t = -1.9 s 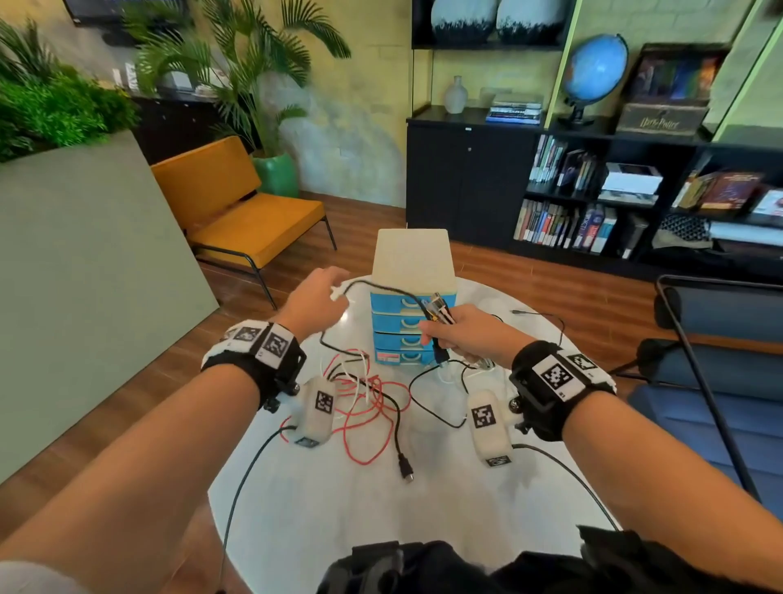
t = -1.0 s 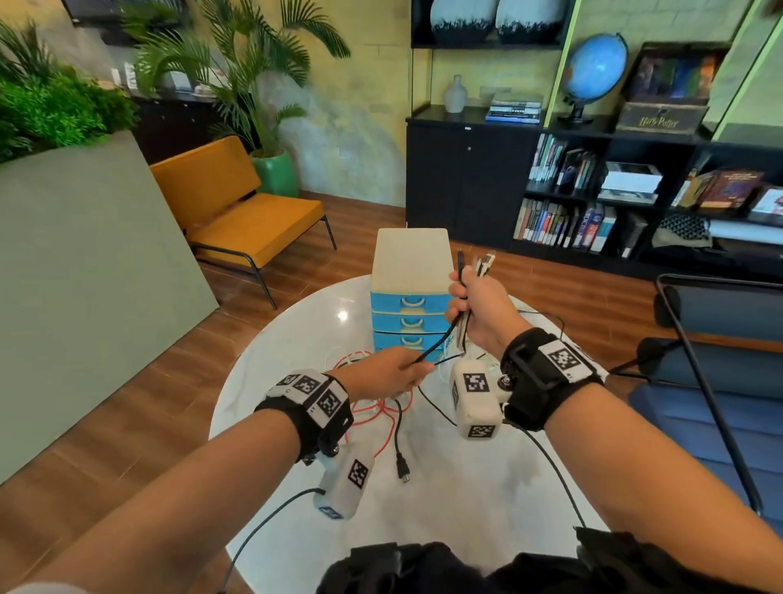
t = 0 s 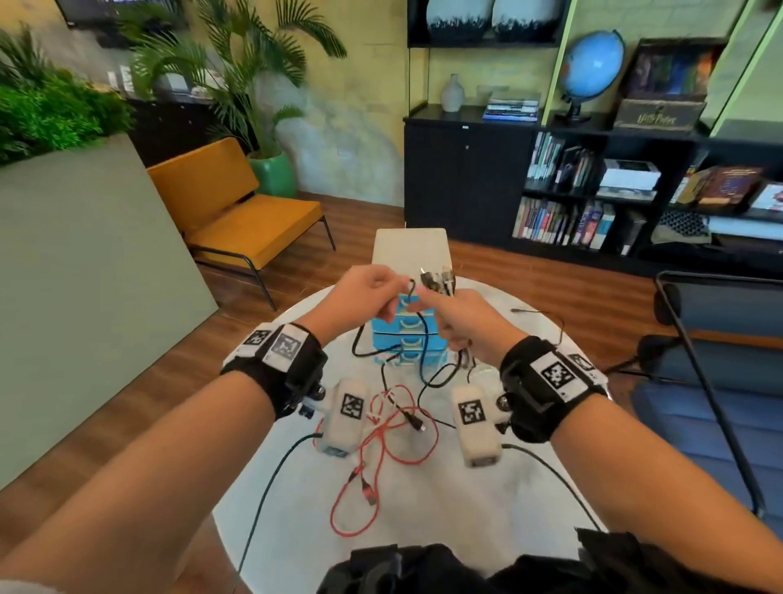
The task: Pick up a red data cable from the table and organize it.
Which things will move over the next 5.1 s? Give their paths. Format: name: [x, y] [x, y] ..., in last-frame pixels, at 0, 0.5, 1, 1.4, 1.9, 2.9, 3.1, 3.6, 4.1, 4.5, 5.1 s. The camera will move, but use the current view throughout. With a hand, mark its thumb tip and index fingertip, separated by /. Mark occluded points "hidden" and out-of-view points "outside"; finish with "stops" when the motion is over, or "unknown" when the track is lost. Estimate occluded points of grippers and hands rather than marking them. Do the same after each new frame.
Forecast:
bundle of data cables: [445, 312] [488, 263] [552, 229] [477, 288] [496, 316] [478, 339] [445, 333] [492, 268] [554, 251] [453, 307] [542, 261]
thick black cable: [398, 343] [434, 300] [436, 313] [420, 294] [483, 353] [431, 366] [421, 366] [443, 342] [476, 366] [438, 381] [464, 363]
white data cable: [368, 417] [368, 417] [368, 417] [368, 417] [368, 417] [375, 323] [376, 306] [413, 330] [471, 276] [405, 345] [439, 318]
left hand: [406, 278]/[406, 292] [426, 330]/[418, 350] [368, 366]/[361, 378] [415, 299]/[410, 320] [400, 365]/[399, 369] [366, 335]/[365, 348] [397, 307]/[398, 324] [396, 365]/[383, 383] [344, 379]/[339, 394] [425, 284]/[429, 312] [359, 385]/[356, 402]
right hand: [416, 285]/[411, 312] [465, 221]/[465, 247] [541, 180]/[539, 205] [439, 255]/[447, 284] [485, 307]/[490, 314] [456, 316]/[448, 335] [428, 302]/[408, 322] [498, 228]/[485, 245] [531, 212]/[540, 226] [419, 278]/[428, 303] [538, 222]/[527, 227]

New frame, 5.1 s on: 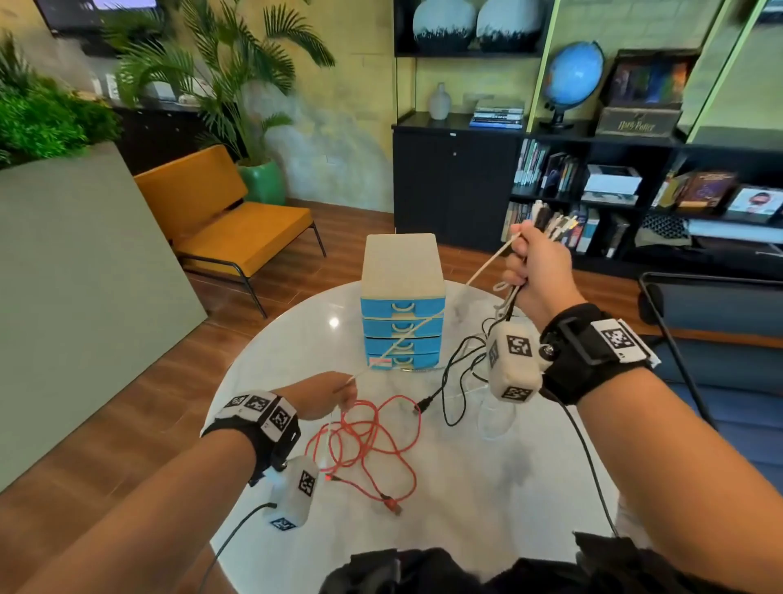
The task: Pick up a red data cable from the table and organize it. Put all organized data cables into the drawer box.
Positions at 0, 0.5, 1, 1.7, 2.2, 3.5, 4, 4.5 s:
bundle of data cables: [529, 263] [471, 312] [436, 336] [509, 292] [528, 320] [402, 293] [443, 324] [423, 317]
red data cable: [367, 443] [367, 443] [367, 443] [367, 443] [387, 391] [380, 411] [321, 376] [339, 367]
thick black cable: [455, 365] [439, 373] [427, 391] [448, 374] [455, 362] hidden hidden hidden
white data cable: [428, 318] [406, 349] [442, 372] [484, 345] [477, 370] hidden hidden hidden
left hand: [352, 389]/[349, 407] [384, 340]/[379, 352] [414, 330]/[421, 335] [370, 411]/[371, 416] [432, 446]/[431, 443] [402, 286]/[433, 310] [333, 382]/[311, 382] [315, 372]/[334, 322]
right hand: [523, 226]/[513, 231] [436, 279]/[446, 311] [402, 320]/[419, 347] [494, 273]/[507, 286] [518, 297]/[524, 309] [389, 248]/[383, 268] [452, 252]/[447, 271] [422, 261]/[420, 284]

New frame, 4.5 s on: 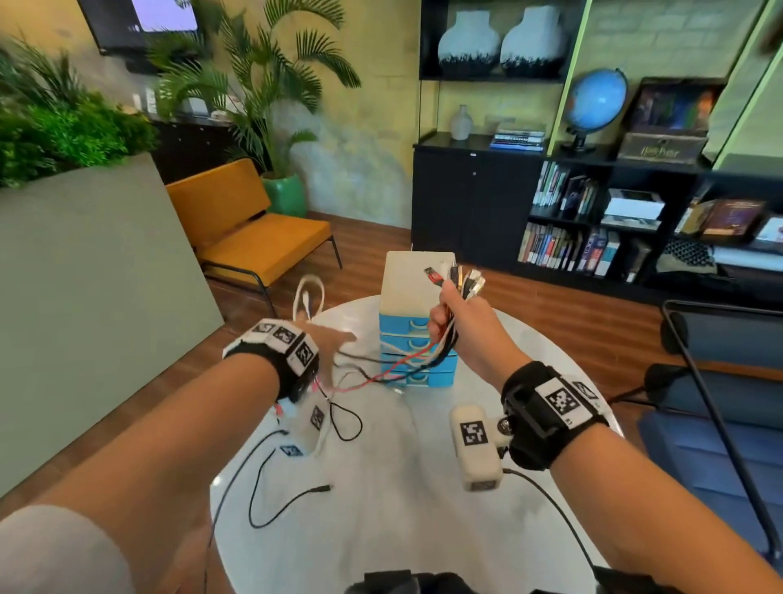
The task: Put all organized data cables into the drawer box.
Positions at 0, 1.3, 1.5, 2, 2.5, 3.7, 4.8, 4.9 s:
bundle of data cables: [443, 337] [467, 355] [466, 353] [459, 352] [462, 363] [440, 371] [428, 402] [428, 400]
red data cable: [361, 383] [378, 428] [375, 424] [377, 419] [366, 416] [381, 407] [391, 421] [387, 421]
left hand: [333, 385]/[353, 336] [447, 371]/[424, 407] [437, 365]/[422, 396] [441, 357]/[422, 397] [427, 366]/[412, 401] [412, 374]/[418, 374] [409, 367]/[410, 375] [408, 366]/[410, 371]
right hand: [445, 282]/[442, 304] [481, 285]/[465, 295] [483, 283]/[467, 294] [480, 290]/[463, 297] [473, 296]/[465, 308] [422, 336]/[404, 352] [401, 377]/[403, 398] [403, 378]/[407, 398]

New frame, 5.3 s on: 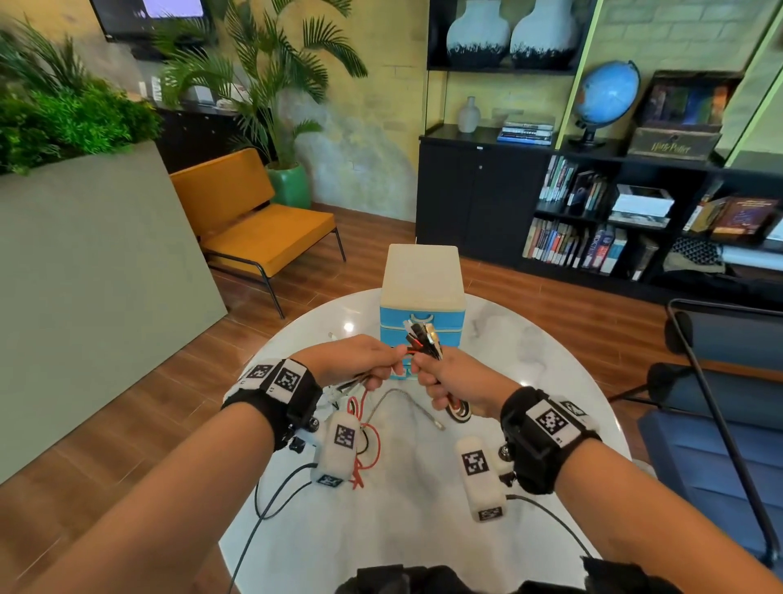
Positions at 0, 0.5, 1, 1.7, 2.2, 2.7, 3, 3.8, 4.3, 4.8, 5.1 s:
bundle of data cables: [434, 364] [437, 343] [444, 350] [445, 339] [452, 326] [460, 321] [472, 312] [464, 315] [468, 317] [493, 301] [464, 313]
red data cable: [363, 435] [406, 456] [415, 448] [404, 445] [368, 412] [374, 379] [356, 366] [355, 378] [393, 403] [355, 395] [362, 415]
left hand: [407, 346]/[397, 375] [410, 340]/[405, 360] [444, 356]/[440, 377] [445, 404]/[441, 415] [409, 395]/[410, 394] [353, 337]/[369, 358] [308, 352]/[302, 377] [297, 355]/[284, 356] [408, 364]/[407, 364] [311, 419]/[304, 413] [351, 374]/[362, 372]
right hand: [414, 354]/[415, 368] [434, 323]/[433, 336] [431, 305]/[415, 310] [453, 278]/[435, 281] [480, 250]/[478, 270] [494, 244]/[491, 263] [506, 242]/[503, 256] [491, 245]/[488, 259] [498, 246]/[493, 262] [541, 227]/[540, 244] [494, 238]/[495, 254]

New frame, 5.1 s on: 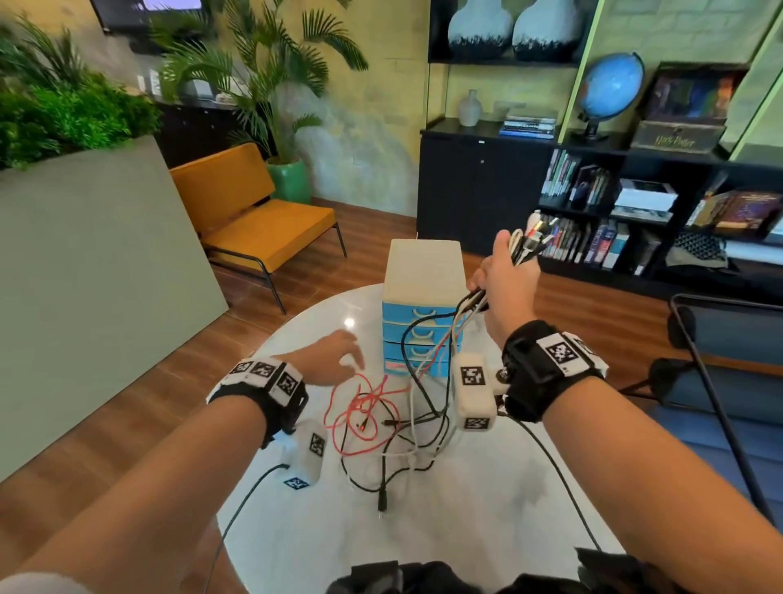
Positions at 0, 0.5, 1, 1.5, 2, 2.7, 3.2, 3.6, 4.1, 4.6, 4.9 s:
bundle of data cables: [467, 309] [457, 316] [462, 316] [464, 333] [458, 334] [474, 339] [456, 347] [449, 346] [444, 347] stops
red data cable: [365, 410] [368, 417] [379, 415] [366, 423] [375, 437] [354, 394] [355, 390] [356, 390] [357, 386] [332, 386] [322, 391]
left hand: [353, 369]/[365, 367] [450, 305]/[452, 351] [463, 317]/[460, 358] [442, 340]/[433, 376] [425, 347]/[434, 370] [427, 341]/[425, 360] [432, 332]/[430, 340] [435, 334]/[435, 332] [427, 343]/[410, 351] [374, 356]/[367, 363] [359, 360]/[356, 367]
right hand: [498, 233]/[499, 249] [474, 237]/[469, 261] [470, 244]/[463, 265] [488, 254]/[481, 272] [493, 252]/[482, 270] [472, 264]/[470, 282] [431, 311]/[416, 322] [421, 309]/[400, 325] [405, 326]/[407, 344] [411, 352]/[412, 370] [422, 340]/[426, 353]

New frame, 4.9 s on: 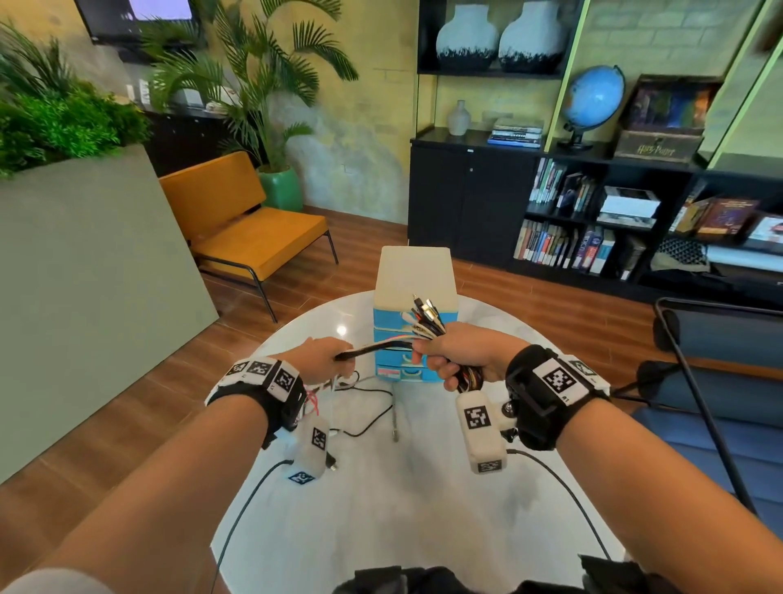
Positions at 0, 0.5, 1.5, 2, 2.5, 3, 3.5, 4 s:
bundle of data cables: [434, 347] [441, 339] [440, 332] [440, 337] [440, 337] [450, 325] [430, 321] [456, 318]
red data cable: [313, 398] [318, 395] [388, 444] [382, 443] [386, 471] [388, 463] [385, 428] [373, 456]
left hand: [351, 366]/[347, 373] [400, 353]/[379, 369] [436, 328]/[438, 347] [439, 350]/[439, 359] [444, 382]/[433, 406] [374, 428]/[365, 432] [437, 373]/[435, 343] [409, 344]/[405, 374]
right hand: [412, 345]/[417, 359] [419, 327]/[421, 347] [426, 287]/[402, 316] [403, 325]/[401, 331] [427, 291]/[420, 300] [466, 243]/[475, 263] [422, 260]/[432, 277] [485, 245]/[492, 264]

